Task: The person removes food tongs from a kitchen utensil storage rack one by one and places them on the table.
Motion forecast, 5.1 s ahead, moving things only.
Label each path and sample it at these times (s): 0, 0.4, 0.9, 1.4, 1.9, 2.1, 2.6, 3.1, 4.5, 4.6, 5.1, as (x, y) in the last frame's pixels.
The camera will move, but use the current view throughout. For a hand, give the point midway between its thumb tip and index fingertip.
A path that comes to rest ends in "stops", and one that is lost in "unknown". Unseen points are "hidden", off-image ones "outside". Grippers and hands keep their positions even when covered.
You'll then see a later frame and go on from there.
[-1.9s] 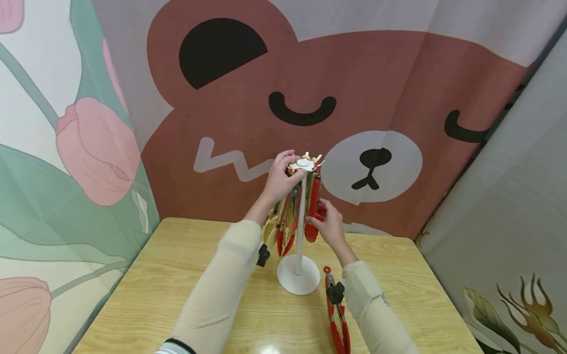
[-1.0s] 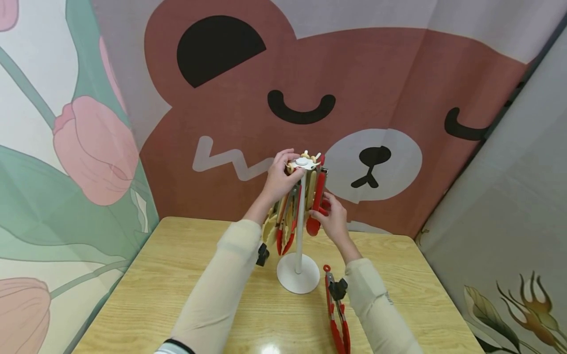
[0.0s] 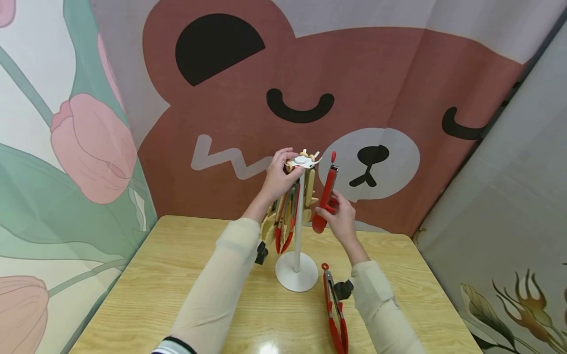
red silicone and steel tongs: (326, 196) (329, 198) (336, 203) (339, 208) (344, 212) (346, 214) (349, 218) (349, 226) (354, 245) (355, 246) (355, 254)
right hand: (324, 199) (327, 202) (334, 206) (338, 212) (345, 215) (346, 217) (348, 222) (349, 228) (355, 244) (355, 245) (355, 253)

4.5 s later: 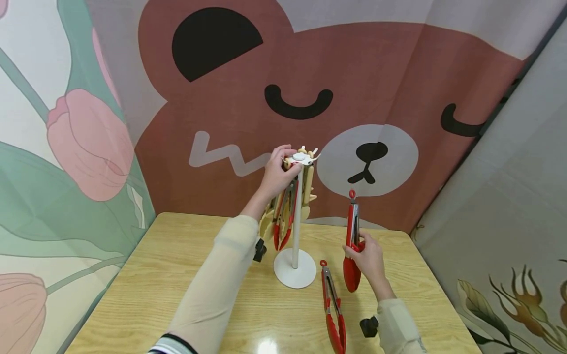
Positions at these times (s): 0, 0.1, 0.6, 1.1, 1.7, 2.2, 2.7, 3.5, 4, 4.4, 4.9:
red silicone and steel tongs: (353, 242) (353, 243) (353, 251) (352, 258) (353, 266) (355, 273) (355, 278) (355, 289) (355, 293) (355, 299) (355, 304)
right hand: (353, 241) (353, 242) (353, 250) (353, 257) (355, 264) (356, 272) (356, 276) (355, 287) (355, 292) (356, 297) (356, 302)

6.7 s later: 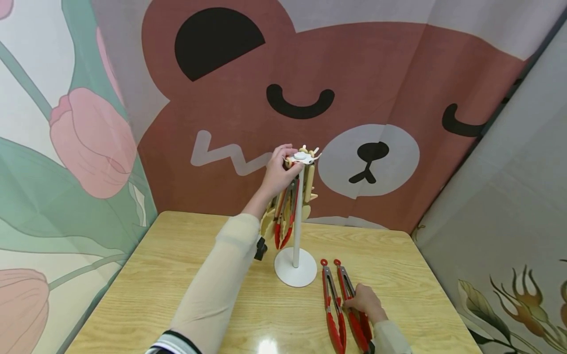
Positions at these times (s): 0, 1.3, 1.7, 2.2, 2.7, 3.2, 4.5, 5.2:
left hand: (302, 158) (300, 157) (298, 155) (297, 154) (293, 150) stops
right hand: (352, 304) (342, 274) (338, 276) (338, 277) (339, 278) stops

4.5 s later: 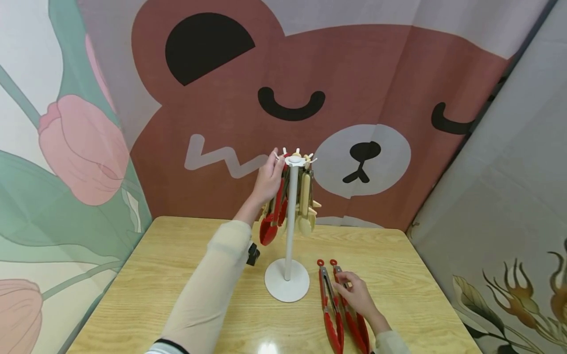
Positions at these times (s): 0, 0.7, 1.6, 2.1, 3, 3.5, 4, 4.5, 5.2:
right hand: (337, 282) (336, 282) (335, 279) (336, 257) (327, 227) (317, 211) (313, 205) (312, 202) (309, 200)

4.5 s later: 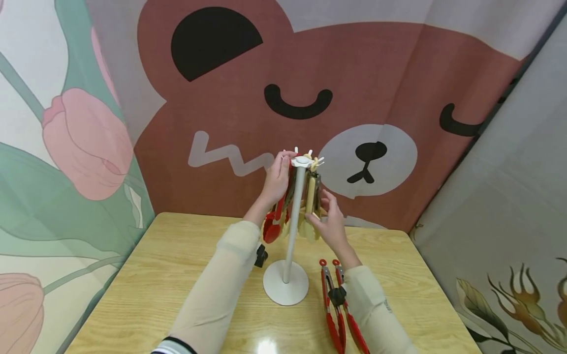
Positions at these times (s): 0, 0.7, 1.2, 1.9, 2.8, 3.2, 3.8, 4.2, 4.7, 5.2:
cream silicone and steel tongs: (312, 200) (312, 200) (312, 199) (314, 198) (316, 198) (317, 198) (317, 198) (318, 197) (319, 198) (326, 195)
right hand: (317, 203) (315, 201) (315, 201) (317, 198) (319, 198) (319, 199) (320, 198) (320, 199) (321, 198) (327, 193)

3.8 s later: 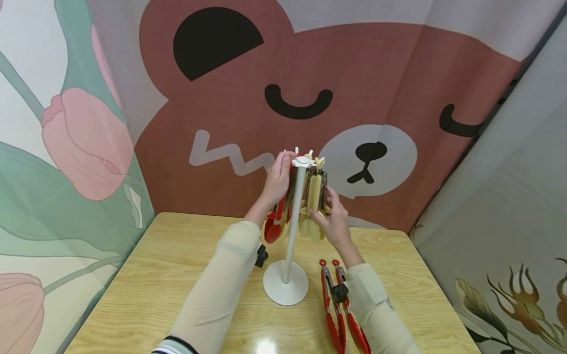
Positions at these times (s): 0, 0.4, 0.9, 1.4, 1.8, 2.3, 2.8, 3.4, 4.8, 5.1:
cream silicone and steel tongs: (317, 198) (318, 197) (319, 198) (326, 195) (330, 197) (338, 203) (342, 210) (348, 218) (360, 236) (362, 240)
right hand: (320, 198) (320, 199) (321, 198) (327, 193) (331, 196) (339, 200) (345, 206) (349, 212) (361, 228) (363, 232)

